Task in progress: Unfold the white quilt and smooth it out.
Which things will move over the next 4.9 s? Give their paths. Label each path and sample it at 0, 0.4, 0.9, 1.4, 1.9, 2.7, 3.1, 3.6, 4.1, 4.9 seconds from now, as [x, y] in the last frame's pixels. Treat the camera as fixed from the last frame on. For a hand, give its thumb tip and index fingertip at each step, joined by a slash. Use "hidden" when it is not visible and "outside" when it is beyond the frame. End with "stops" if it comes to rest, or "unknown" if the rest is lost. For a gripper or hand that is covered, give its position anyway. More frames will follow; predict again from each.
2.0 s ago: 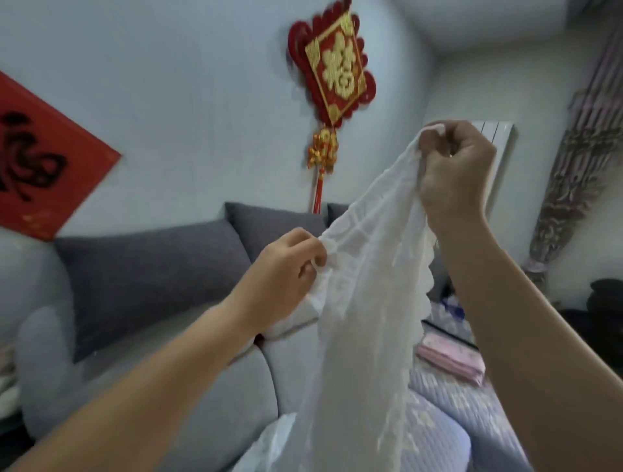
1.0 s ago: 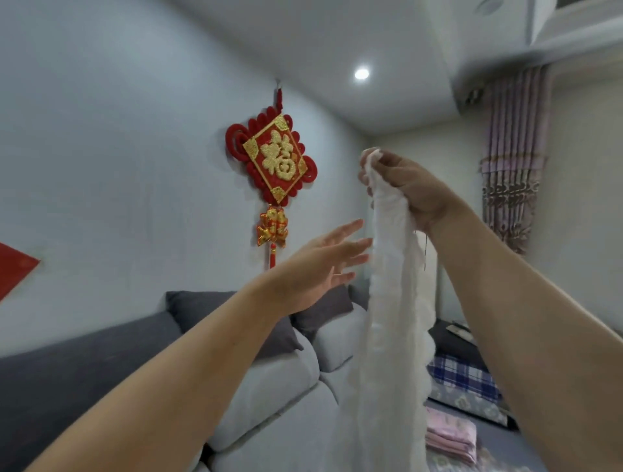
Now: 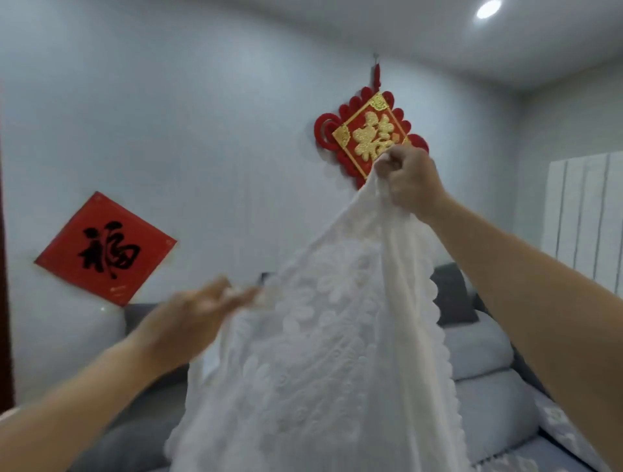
white floral lace quilt: [336, 350] [319, 453] [319, 465] [348, 447] outside outside outside outside outside outside
left hand: [213, 297]/[252, 276] outside [309, 381]/[311, 385] outside outside outside outside outside [366, 444]/[371, 433] [363, 412]/[361, 436]
right hand: [383, 164]/[377, 173] [339, 261]/[334, 268] [306, 310]/[300, 314] [362, 282]/[354, 285] [357, 303]/[354, 308] [408, 311]/[404, 316] [369, 316]/[365, 321] [377, 329]/[375, 332] [381, 356]/[381, 357] [356, 364]/[355, 371]

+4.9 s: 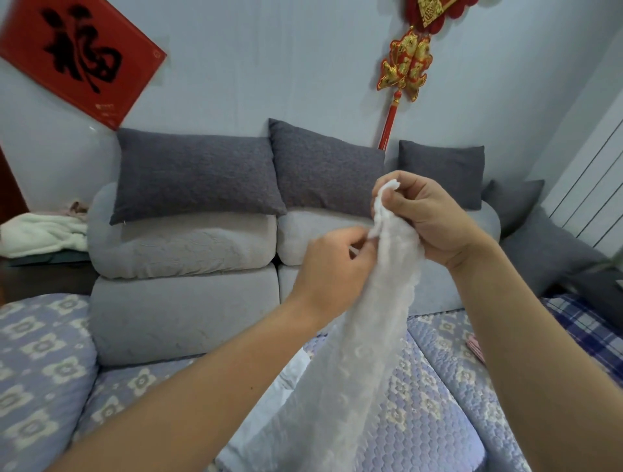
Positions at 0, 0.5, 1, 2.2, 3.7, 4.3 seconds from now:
white floral lace quilt: [355, 355] [347, 333] [336, 333] [338, 325] [353, 325] [345, 328]
left hand: [375, 239]/[366, 260] [310, 260]/[313, 264] [254, 331]/[277, 329] [296, 363]/[305, 383] [348, 378]/[355, 354] [297, 342]/[291, 319]
right hand: [379, 193]/[376, 199] [382, 180]/[377, 184] [401, 166]/[393, 168] [373, 175]/[368, 177] [388, 168]/[384, 170] [386, 169]/[382, 172]

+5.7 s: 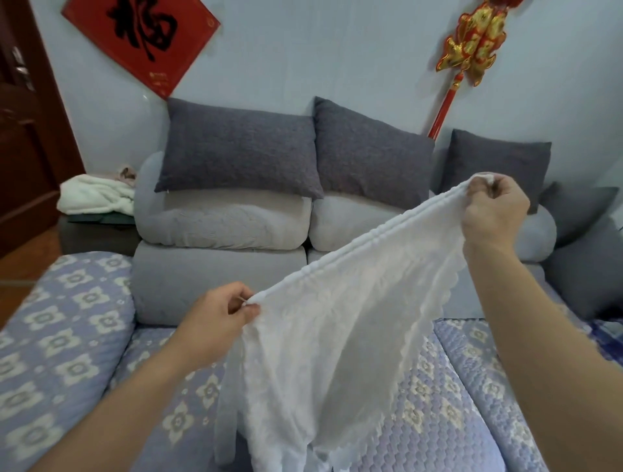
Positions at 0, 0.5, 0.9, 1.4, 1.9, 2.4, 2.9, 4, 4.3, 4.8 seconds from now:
white floral lace quilt: [346, 336] [343, 342] [330, 351] [334, 381] [352, 378] [354, 336] [345, 341] [317, 341] [306, 357] [301, 449]
left hand: [257, 304]/[256, 308] [259, 315]/[255, 316] [241, 290]/[251, 304] [354, 286]/[339, 307] [357, 315]/[350, 281] [324, 258]/[340, 260] [340, 289]/[317, 301] [253, 317]/[242, 320] [165, 334]/[153, 344] [113, 470]/[118, 459]
right hand: [480, 180]/[473, 177] [475, 193]/[473, 203] [487, 217]/[482, 227] [334, 261]/[330, 266] [349, 271]/[365, 274] [385, 202]/[388, 214] [376, 199]/[377, 209] [416, 179]/[412, 181] [405, 246]/[407, 255] outside

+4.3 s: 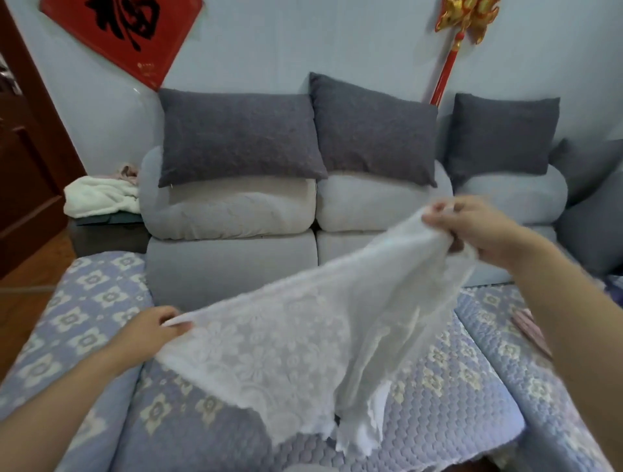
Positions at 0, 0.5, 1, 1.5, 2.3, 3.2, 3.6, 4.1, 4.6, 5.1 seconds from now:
white floral lace quilt: [331, 336] [331, 420] [463, 204] [436, 272] [419, 360] [445, 367] [429, 360] [434, 362] [424, 350] [406, 339]
left hand: [190, 324]/[181, 335] [158, 452]/[161, 442] [357, 66]/[361, 66] [304, 219]/[304, 214] [329, 354]/[337, 349] [439, 340]/[435, 344] [356, 340]/[346, 352] [414, 337]/[399, 336] [332, 302]/[328, 307] [280, 293]/[282, 293]
right hand: [422, 219]/[425, 227] outside outside [532, 362]/[529, 366] [431, 469]/[429, 471] [437, 434]/[435, 438] [432, 433]/[426, 434] [427, 433]/[423, 437] [439, 437]/[435, 434] [468, 445]/[465, 446]

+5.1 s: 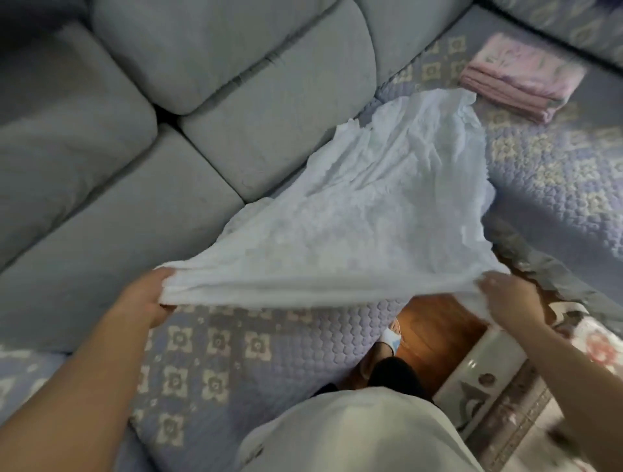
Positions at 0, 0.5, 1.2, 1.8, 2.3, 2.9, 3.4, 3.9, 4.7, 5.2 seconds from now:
white floral lace quilt: [375, 219] [347, 252] [325, 285] [325, 293] [331, 293] [336, 281] [331, 280] [331, 285] [319, 291] [325, 290]
left hand: [183, 269]/[185, 269] [246, 255]/[256, 258] [162, 386]/[156, 364] [210, 329]/[209, 317] [238, 342]/[245, 342] [280, 351]/[282, 347] [270, 344]/[269, 362] [264, 351]/[279, 352] [104, 372]/[104, 353] [94, 329]/[107, 317]
right hand: [481, 288]/[476, 284] [411, 258]/[403, 249] [375, 289]/[375, 302] [362, 302]/[376, 327] [370, 322]/[369, 332] [294, 338]/[315, 358] [306, 324]/[330, 359] [274, 358]/[278, 348] [463, 329]/[462, 335] [439, 416]/[422, 397]

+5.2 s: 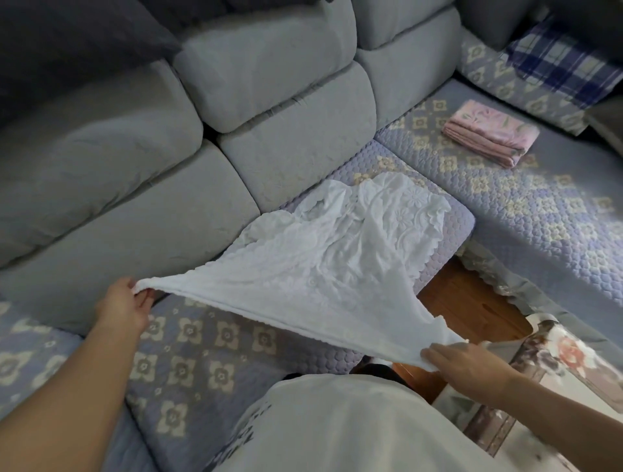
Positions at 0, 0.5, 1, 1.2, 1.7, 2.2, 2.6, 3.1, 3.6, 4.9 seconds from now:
white floral lace quilt: [341, 263] [348, 259] [340, 260] [351, 243] [350, 239] [347, 244] [342, 245] [338, 238] [338, 242] [350, 241]
left hand: [142, 288]/[153, 279] [148, 319]/[151, 307] [204, 301]/[212, 304] [287, 277]/[302, 267] [339, 281]/[340, 276] [331, 291]/[322, 285] [303, 283]/[313, 278] [354, 297]/[345, 298] [338, 304]/[329, 315] [343, 285]/[333, 284]
right hand: [434, 369]/[419, 355] [467, 302]/[465, 306] [411, 275]/[405, 272] [367, 273]/[363, 274] [370, 249]/[365, 248] [377, 246]/[374, 247] [373, 245]/[370, 246] [345, 256]/[342, 257] [366, 236]/[363, 233] [359, 258]/[369, 267]

